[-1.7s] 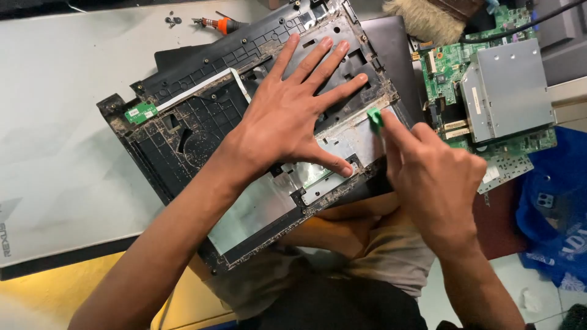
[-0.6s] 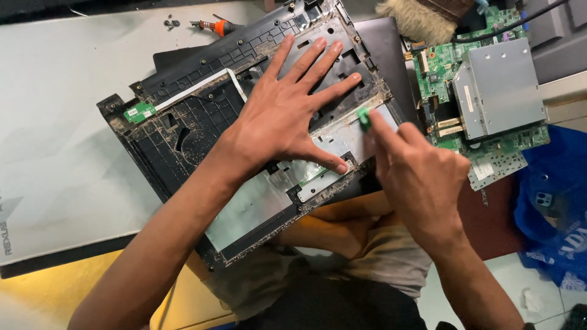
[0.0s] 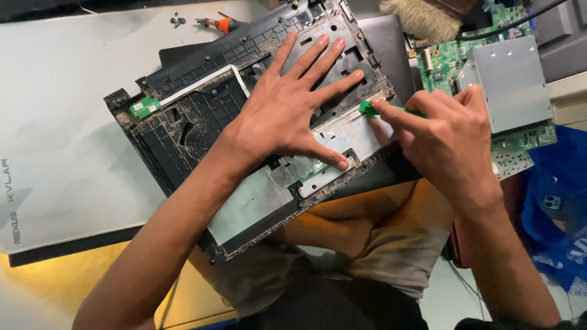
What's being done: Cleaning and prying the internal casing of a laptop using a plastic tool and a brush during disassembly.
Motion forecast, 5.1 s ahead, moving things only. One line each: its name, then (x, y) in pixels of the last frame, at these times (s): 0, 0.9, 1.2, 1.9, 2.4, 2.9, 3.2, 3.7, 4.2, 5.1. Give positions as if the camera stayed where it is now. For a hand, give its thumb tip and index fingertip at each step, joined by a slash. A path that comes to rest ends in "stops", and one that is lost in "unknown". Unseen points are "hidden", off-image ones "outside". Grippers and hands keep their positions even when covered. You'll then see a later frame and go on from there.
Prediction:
small green plastic brush tool: (368, 108) (352, 121) (358, 121) (361, 120) (357, 122) (361, 121) (366, 116) (381, 109) (380, 107) (385, 106)
right hand: (386, 113)/(369, 107) (368, 137)/(355, 112) (373, 134)/(365, 116) (374, 131)/(367, 116) (370, 138)/(364, 113) (366, 137)/(366, 120) (372, 128)/(372, 116) (387, 119)/(390, 105) (386, 117)/(388, 102) (397, 123)/(394, 104)

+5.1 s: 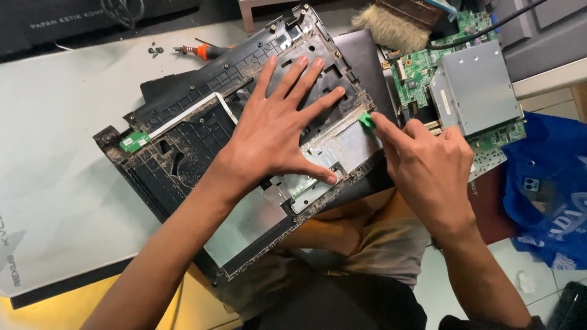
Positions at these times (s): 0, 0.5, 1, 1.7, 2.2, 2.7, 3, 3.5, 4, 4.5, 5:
black laptop casing with metal plate: (244, 151) (241, 150) (242, 148) (255, 163) (252, 158) (245, 156) stops
small green plastic brush tool: (366, 120) (362, 119) (364, 117) (360, 106) (360, 110) (356, 113) (357, 105) (355, 106) (359, 114) (357, 106) (355, 106)
left hand: (336, 187)/(346, 87) (337, 186)/(344, 88) (335, 187)/(346, 87) (359, 178)/(364, 69) (363, 162)/(366, 71) (360, 162)/(360, 69) (362, 161)/(360, 68) (362, 166)/(363, 73) stops
right hand: (378, 135)/(374, 117) (371, 134)/(368, 114) (372, 130)/(371, 112) (370, 117)/(366, 101) (366, 123)/(371, 110) (361, 122)/(366, 113) (363, 112)/(363, 105) (361, 114)/(361, 101) (366, 122)/(367, 109) (360, 117)/(362, 103) (359, 111)/(361, 104)

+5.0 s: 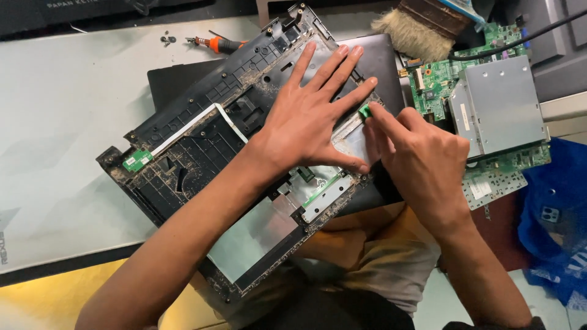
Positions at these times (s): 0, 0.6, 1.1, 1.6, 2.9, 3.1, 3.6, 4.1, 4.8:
right hand: (370, 118)/(371, 110) (369, 115)/(373, 110) (369, 129)/(371, 115) (367, 131)/(374, 116) (367, 134)/(373, 122) (365, 134)/(371, 116) (367, 138)/(374, 117) (364, 136)/(379, 126) (372, 130)/(378, 117)

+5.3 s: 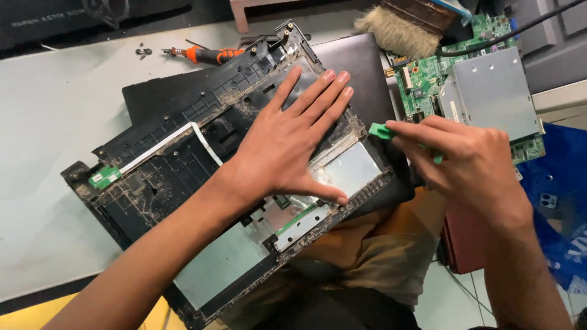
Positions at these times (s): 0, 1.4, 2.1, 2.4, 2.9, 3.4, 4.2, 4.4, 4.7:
black laptop casing with metal plate: (229, 169) (232, 181) stops
small green plastic brush tool: (382, 132) (363, 123) (355, 120) (350, 115) (361, 130) (360, 129) (358, 125) (358, 122) (361, 127)
right hand: (397, 149)/(388, 124) (388, 120)/(359, 113) (372, 115)/(372, 108) (372, 100)/(369, 103) (381, 128)/(360, 121) (375, 120)/(364, 119) (370, 128)/(366, 128) (372, 129)/(364, 123) (384, 119)/(369, 126)

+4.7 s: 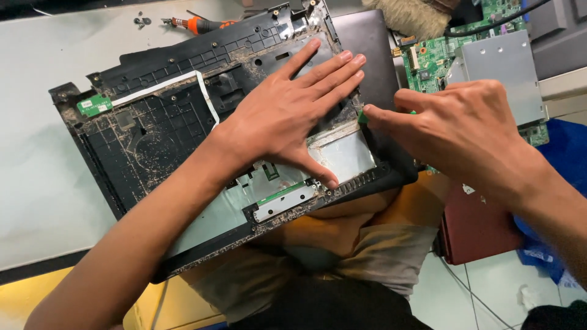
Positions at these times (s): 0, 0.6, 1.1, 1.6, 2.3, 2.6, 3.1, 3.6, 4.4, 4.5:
small green plastic brush tool: (363, 116) (361, 112) hidden hidden (365, 117) (365, 114) (364, 105) (359, 96) (353, 111) (336, 115)
left hand: (336, 193)/(365, 71) (337, 192)/(367, 71) (337, 192)/(366, 70) (337, 191)/(364, 71) (338, 192)/(366, 69) (338, 193)/(367, 71) (338, 193)/(353, 54) (352, 162)/(353, 51) (284, 183)/(269, 67) (284, 183)/(270, 69)
right hand: (388, 113)/(372, 117) (388, 99)/(396, 124) (393, 107)/(411, 129) (399, 96)/(408, 150) (378, 106)/(394, 122) (378, 105)/(379, 114) (376, 108)/(370, 96) (372, 96)/(366, 88) (369, 115)/(356, 105) (353, 116)/(336, 106)

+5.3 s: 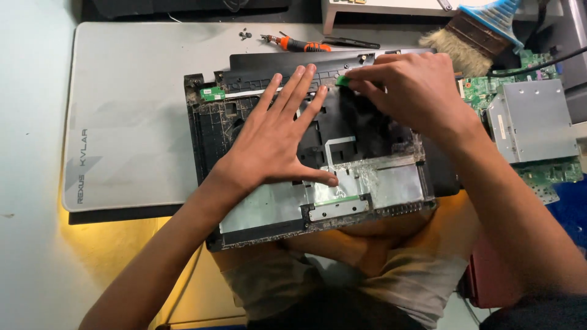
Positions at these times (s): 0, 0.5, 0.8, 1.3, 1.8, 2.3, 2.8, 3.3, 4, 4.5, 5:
black laptop casing with metal plate: (307, 154) (306, 161) (304, 160) (303, 159) (304, 160) (303, 159) (304, 159) (305, 158) (313, 155) (324, 144) (320, 141)
small green plastic brush tool: (342, 82) (344, 99) (347, 101) (334, 103) (345, 101) (336, 102) (338, 102) (343, 102) (343, 93) (361, 106) (366, 110)
left hand: (338, 188)/(328, 84) (324, 203)/(334, 102) (325, 205)/(334, 103) (328, 208)/(317, 98) (328, 208)/(317, 99) (328, 208)/(318, 99) (328, 207)/(317, 99) (328, 205)/(319, 100) (335, 200)/(319, 95) (347, 183)/(322, 81) (347, 183)/(320, 79)
right hand: (350, 84)/(346, 74) (358, 97)/(346, 94) (366, 101)/(350, 95) (352, 95)/(348, 99) (365, 102)/(354, 96) (360, 92)/(365, 98) (372, 92)/(360, 99) (378, 90)/(372, 100) (354, 93)/(345, 85) (371, 106)/(373, 113) (375, 112)/(375, 117)

